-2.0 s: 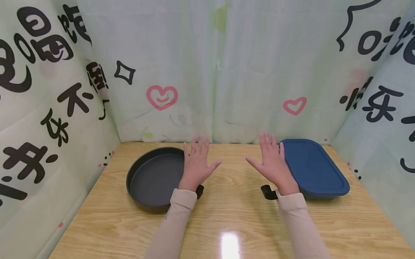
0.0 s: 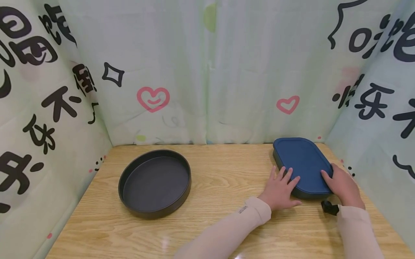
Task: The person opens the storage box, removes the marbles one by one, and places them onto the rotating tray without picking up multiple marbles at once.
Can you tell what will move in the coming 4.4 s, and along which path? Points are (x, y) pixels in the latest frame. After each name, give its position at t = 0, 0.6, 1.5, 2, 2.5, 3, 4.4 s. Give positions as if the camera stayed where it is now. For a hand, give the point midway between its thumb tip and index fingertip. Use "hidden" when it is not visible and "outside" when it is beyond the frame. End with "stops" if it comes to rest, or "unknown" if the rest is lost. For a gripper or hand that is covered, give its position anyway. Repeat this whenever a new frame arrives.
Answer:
blue storage box: (302, 174) (291, 172) (267, 170) (251, 171) (238, 173) (232, 174) (233, 173)
blue box lid: (303, 165) (291, 164) (266, 162) (251, 162) (237, 166) (232, 168) (232, 167)
right hand: (328, 165) (319, 167) (294, 166) (277, 164) (263, 169) (258, 172) (232, 186)

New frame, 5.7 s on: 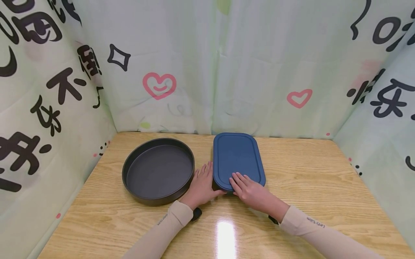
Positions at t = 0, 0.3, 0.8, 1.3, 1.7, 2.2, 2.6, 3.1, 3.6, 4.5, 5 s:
blue box lid: (238, 160) (238, 160) (238, 161) (239, 161) (240, 159) (242, 156) (242, 153) (247, 142) (287, 140) (323, 159) (317, 163)
right hand: (236, 185) (236, 186) (237, 187) (237, 186) (239, 181) (244, 175) (246, 170) (263, 156) (311, 145) (352, 173) (349, 177)

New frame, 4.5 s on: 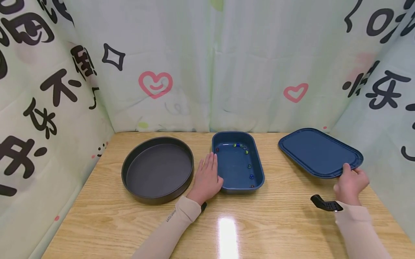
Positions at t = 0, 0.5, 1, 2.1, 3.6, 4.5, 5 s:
blue box lid: (320, 153) (314, 157) (307, 161) (301, 160) stops
right hand: (348, 165) (346, 170) (336, 179) (322, 175) (264, 161) unknown

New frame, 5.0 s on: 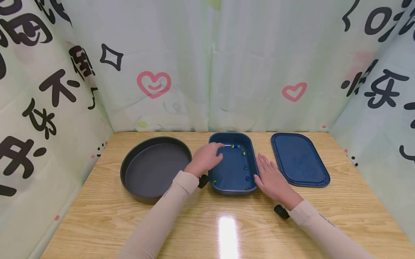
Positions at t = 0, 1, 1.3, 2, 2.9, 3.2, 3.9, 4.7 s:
yellow glass marble: (244, 153) (244, 153) (244, 153) (244, 153) (243, 154) (244, 154) (243, 149) (241, 135)
left hand: (230, 150) (251, 142) (251, 146) (249, 152) (250, 154) (250, 154) (249, 149) (247, 137)

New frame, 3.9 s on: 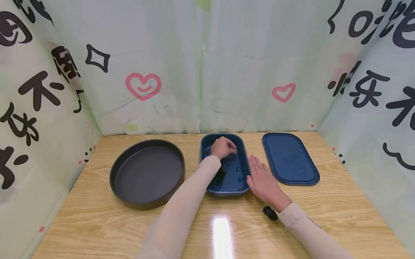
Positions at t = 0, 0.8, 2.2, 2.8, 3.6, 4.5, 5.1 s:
yellow glass marble: (235, 150) (233, 136) (164, 140) (160, 147) (154, 153) (143, 162) (143, 162)
left hand: (241, 149) (239, 138) (176, 140) (170, 148) (165, 156) (161, 154) (171, 142)

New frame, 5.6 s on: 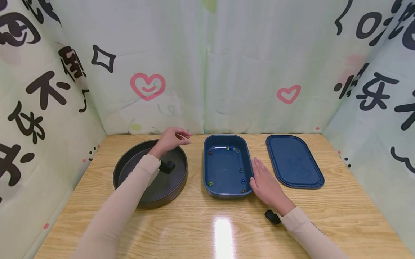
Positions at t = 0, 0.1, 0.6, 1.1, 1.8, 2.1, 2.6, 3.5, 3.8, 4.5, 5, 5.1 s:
teal glass marble: (241, 170) (241, 170) (241, 170) (241, 170) (241, 170) (241, 170) (241, 171) (241, 171) (241, 169) (239, 155) (239, 149) (236, 149)
left hand: (197, 139) (202, 138) (226, 139) (243, 146) (247, 161) (248, 165) (247, 169) (248, 169) (247, 167) (244, 156) (244, 150) (242, 149)

